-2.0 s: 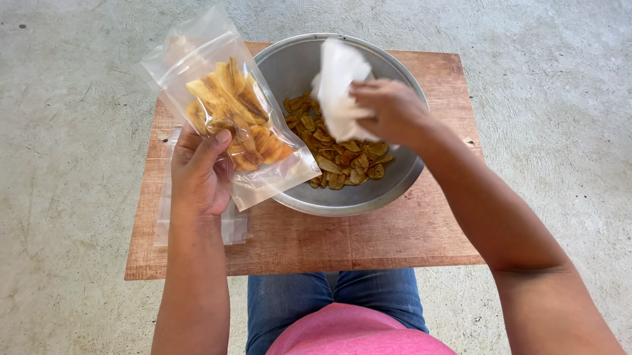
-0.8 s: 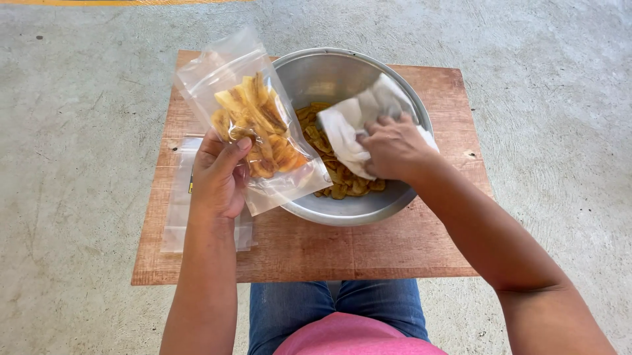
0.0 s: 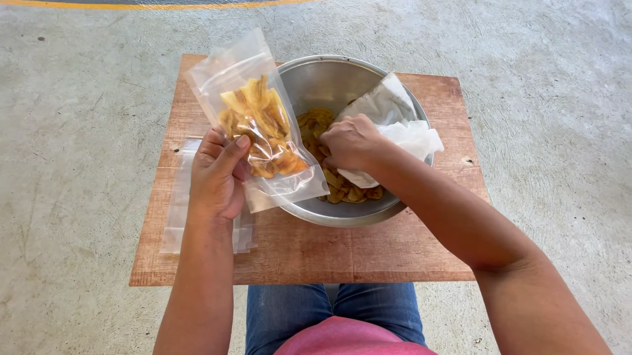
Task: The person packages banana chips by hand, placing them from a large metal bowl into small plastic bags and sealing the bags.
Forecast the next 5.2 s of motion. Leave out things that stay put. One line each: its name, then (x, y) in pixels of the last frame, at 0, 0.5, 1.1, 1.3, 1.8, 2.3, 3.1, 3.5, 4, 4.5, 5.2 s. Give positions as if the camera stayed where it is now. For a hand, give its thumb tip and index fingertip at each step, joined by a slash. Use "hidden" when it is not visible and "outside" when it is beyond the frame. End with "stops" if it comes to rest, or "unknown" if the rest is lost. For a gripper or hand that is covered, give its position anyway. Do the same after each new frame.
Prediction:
crumpled white paper towel: (390, 128) (382, 116) (360, 133) (329, 140) (347, 161) (361, 152) (361, 123) (334, 140) (350, 153) (355, 124) (380, 113)
left hand: (245, 138)/(237, 130) (228, 135)/(228, 118) (226, 136)/(222, 121) (226, 136)/(225, 119) (237, 137)/(234, 123) (233, 138)/(230, 122) (235, 137)/(232, 124) (235, 138)/(231, 125) (235, 144)/(231, 133) (234, 143)/(232, 130) (235, 142)/(233, 127)
right hand: (326, 164)/(333, 150) (326, 120)/(321, 80) (355, 141)/(347, 118) (327, 148)/(320, 125) (320, 186)/(317, 183) (345, 182)/(329, 147) (343, 120)/(348, 105) (316, 165)/(309, 142) (316, 166)/(302, 166) (336, 121)/(359, 120) (358, 135)/(354, 98)

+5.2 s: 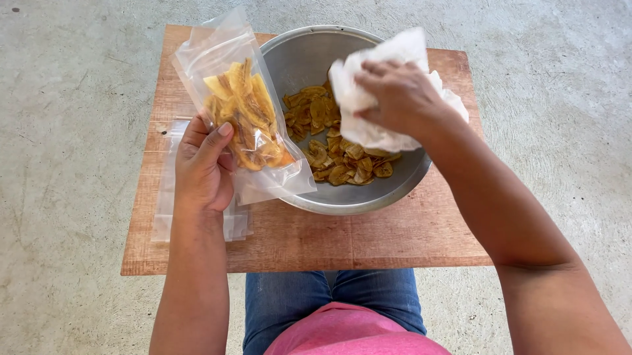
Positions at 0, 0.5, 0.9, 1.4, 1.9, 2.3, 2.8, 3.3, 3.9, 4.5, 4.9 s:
clear zip bag filled with banana chips: (244, 112) (245, 116) (247, 118) (259, 124) (265, 133) (277, 154) (297, 166) (310, 175) (316, 176) stops
crumpled white paper towel: (387, 94) (399, 105) (405, 116) stops
round yellow banana chip: hidden hidden hidden hidden (315, 92) (359, 88) (359, 104) (341, 120) (329, 138) (334, 140) (336, 144)
left hand: (228, 125)/(225, 108) (229, 126)/(224, 109) (231, 126)/(227, 107) (241, 129)/(233, 103) (257, 137)/(240, 90) (276, 162)/(260, 98) (299, 186)/(293, 105) (308, 202)/(314, 113) (315, 204)/(323, 117) (321, 208)/(329, 135) (323, 210)/(331, 139)
right hand: (359, 119)/(356, 79) (351, 135)/(340, 91) (315, 119)/(314, 103) (324, 117)/(334, 116) (323, 87)/(323, 87) (374, 81)/(369, 83) (376, 96)/(368, 97) (361, 110)/(353, 107) (346, 127)/(339, 124) (352, 132)/(345, 121) (353, 135)/(346, 124)

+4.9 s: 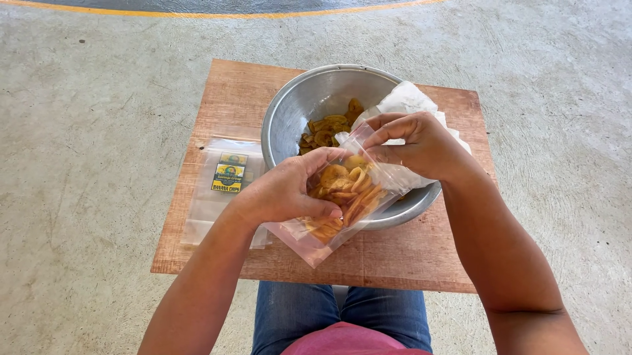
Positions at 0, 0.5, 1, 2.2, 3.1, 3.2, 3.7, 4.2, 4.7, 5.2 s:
left hand: (340, 221)/(350, 158) (337, 218)/(349, 161) (337, 207)/(338, 153) (331, 171)/(330, 154) (325, 155)/(329, 153) (333, 159)/(332, 152) (323, 151)/(325, 156) (323, 157)/(323, 162) (315, 157)/(316, 161) (310, 158)/(308, 161)
right hand: (370, 156)/(363, 146) (384, 156)/(373, 150) (404, 145)/(376, 149) (374, 141)/(363, 143) (369, 146)/(358, 151) (365, 146)/(355, 152) (363, 145)/(353, 151) (366, 146)/(355, 156) (368, 144)/(358, 153) (373, 143)/(362, 151)

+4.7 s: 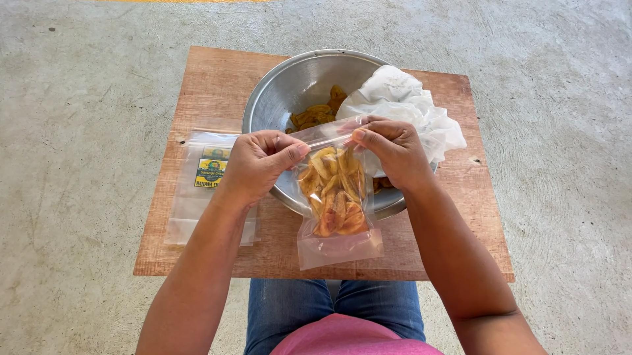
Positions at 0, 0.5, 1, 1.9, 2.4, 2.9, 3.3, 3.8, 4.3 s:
left hand: (303, 147)/(304, 151) (298, 148)/(296, 152) (311, 145)/(307, 149) (323, 143)/(322, 147) (328, 147)/(324, 150) (328, 150)/(326, 153) (319, 153)/(317, 155) (310, 154)/(307, 158) (307, 152)/(303, 157)
right hand: (358, 132)/(348, 142) (363, 131)/(352, 140) (354, 137)/(347, 137) (353, 143)/(348, 142) (348, 149)/(346, 149) (343, 150)/(340, 149) (349, 153)/(347, 153) (357, 154)/(354, 152) (367, 150)/(364, 150)

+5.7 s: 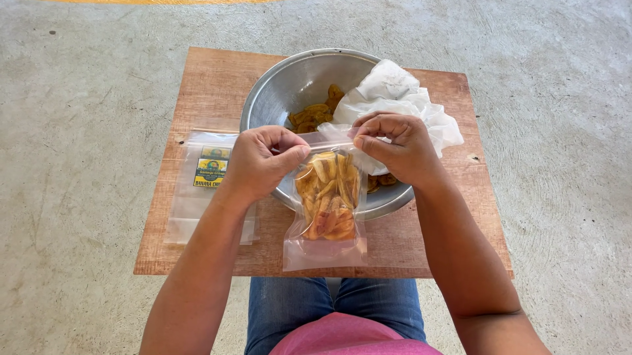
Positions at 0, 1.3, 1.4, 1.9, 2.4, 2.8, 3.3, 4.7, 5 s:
clear zip bag filled with banana chips: (327, 197) (327, 158) (321, 156) (246, 134) (255, 129) (300, 142) (241, 100) (236, 96) (236, 96)
crumpled white paper towel: (395, 111) (395, 111) (395, 111) (395, 111) (395, 111) (393, 127) (407, 131) (411, 118) (411, 118)
large metal bowl: (336, 135) (336, 135) (336, 135) (336, 135) (337, 135) (363, 135) (378, 141) (360, 137) (360, 137)
empty zip bag with yellow label: (208, 187) (208, 187) (208, 187) (208, 187) (208, 187) (208, 187) (208, 187) (208, 187) (197, 181)
left hand: (305, 149)/(305, 153) (319, 170)/(312, 139) (312, 167)/(305, 143) (233, 149)/(224, 133) (246, 140)/(236, 125) (290, 153)/(282, 135) (233, 111)/(217, 108) (222, 181)/(182, 144) (211, 202)/(168, 170)
right hand: (358, 141)/(356, 139) (382, 106)/(378, 112) (380, 110)/(368, 109) (398, 127)/(413, 95) (397, 138)/(405, 113) (425, 137)/(431, 113) (438, 141)/(441, 119) (430, 133)/(438, 108) (416, 145)/(426, 121)

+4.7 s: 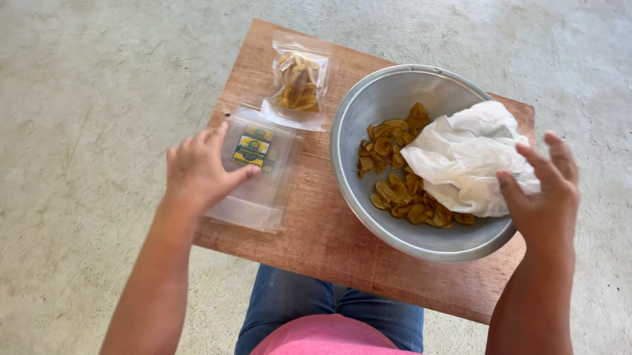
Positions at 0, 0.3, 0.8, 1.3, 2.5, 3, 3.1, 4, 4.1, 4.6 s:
empty zip bag with yellow label: (247, 166) (237, 167) (199, 171) (407, 185) (435, 164) (437, 167) (438, 166) (440, 171) (440, 173) (435, 188)
left hand: (260, 172)/(227, 124) (243, 189)/(207, 146) (182, 186)/(179, 179) (353, 168)/(351, 166) (330, 155)/(325, 143) (335, 158)/(331, 144) (336, 158)/(332, 142) (354, 162)/(347, 160) (351, 165)/(341, 163) (355, 174)/(347, 169)
right hand: (501, 173)/(519, 148) (485, 185)/(506, 162) (472, 204)/(494, 183) (438, 212)/(451, 180) (494, 196)/(489, 199) (495, 197)/(489, 198) (497, 197)/(490, 198) (490, 204)/(485, 203) (496, 204)/(493, 201) (500, 198)/(495, 198)

